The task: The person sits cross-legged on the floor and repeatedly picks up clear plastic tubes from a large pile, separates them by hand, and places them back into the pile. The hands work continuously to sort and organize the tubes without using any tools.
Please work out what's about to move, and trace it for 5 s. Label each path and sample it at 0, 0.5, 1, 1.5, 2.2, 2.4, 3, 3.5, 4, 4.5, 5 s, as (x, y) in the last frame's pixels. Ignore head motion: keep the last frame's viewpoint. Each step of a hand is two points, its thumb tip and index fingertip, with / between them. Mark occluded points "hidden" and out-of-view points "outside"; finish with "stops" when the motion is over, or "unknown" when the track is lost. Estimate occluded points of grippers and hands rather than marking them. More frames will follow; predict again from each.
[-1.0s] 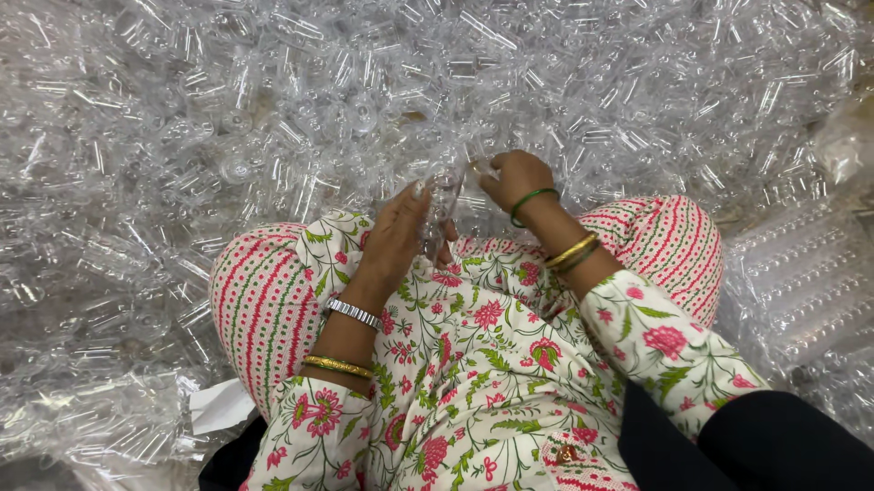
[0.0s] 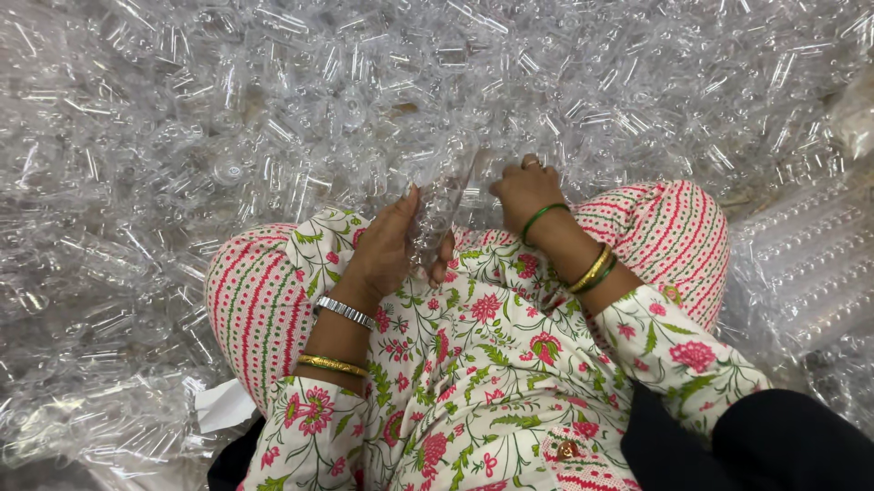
long clear sleeve of plastic tubes: (444, 207) (465, 191) (462, 197) (460, 174) (458, 181) (464, 185) (466, 183) (462, 177) (461, 184) (443, 178) (468, 184)
small clear plastic tube: hidden (515, 118) (485, 145) hidden hidden hidden hidden hidden hidden hidden hidden
small clear plastic tube: hidden hidden hidden hidden (536, 104) (505, 116) (504, 131) (501, 134) hidden hidden hidden
left hand: (410, 188)/(446, 216) (438, 208)/(457, 212) (447, 214)/(448, 170) (436, 206)/(434, 165) (438, 214)/(435, 173) (448, 220)/(442, 175) (454, 225)/(437, 171) (454, 226)/(432, 173) (455, 236)/(436, 181) (433, 226)/(416, 180) (447, 234)/(436, 186)
right hand: (512, 200)/(493, 189) (550, 80)/(549, 79) (510, 136)/(505, 125) (482, 236)/(478, 215) (542, 112)/(539, 88) (534, 118)/(520, 93) (532, 130)/(522, 118) (522, 124)/(520, 122) (518, 125)/(517, 131) (542, 161)/(533, 149) (536, 121)/(524, 92)

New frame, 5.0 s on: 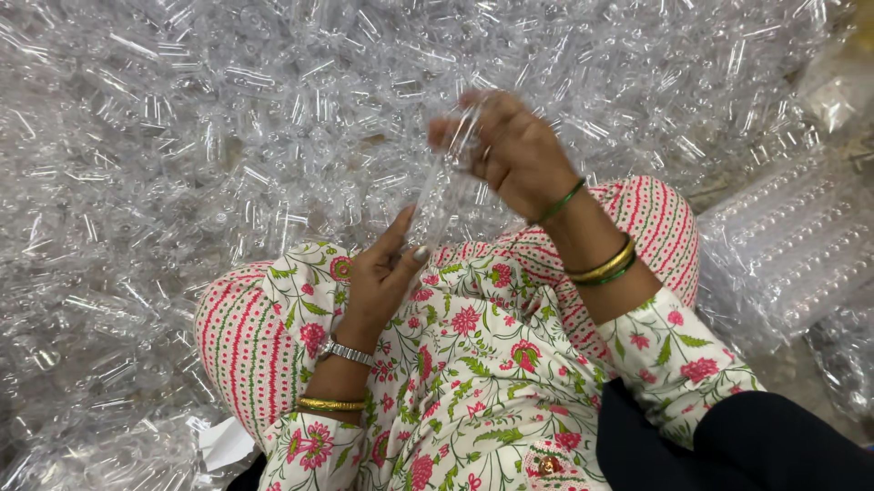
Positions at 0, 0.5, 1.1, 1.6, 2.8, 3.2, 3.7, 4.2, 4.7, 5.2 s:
long clear sleeve of plastic tubes: (434, 202) (428, 215) (385, 211) (446, 134) (411, 136) (427, 159) (445, 171) (465, 186) (476, 175) (515, 118)
left hand: (423, 251)/(409, 207) (397, 256)/(346, 199) outside (184, 367)/(177, 372) (447, 248)/(426, 209) (446, 256)/(414, 220) (447, 267)/(417, 228) (439, 271)/(414, 231) (445, 291)/(391, 233) (171, 456)/outside
right hand: (484, 137)/(473, 111) (500, 190)/(487, 135) (459, 256)/(448, 208) (464, 251)/(455, 222) (481, 259)/(449, 229) (477, 249)/(456, 215) (497, 220)/(473, 188) (530, 187)/(535, 112) (462, 271)/(455, 235) (480, 234)/(483, 192)

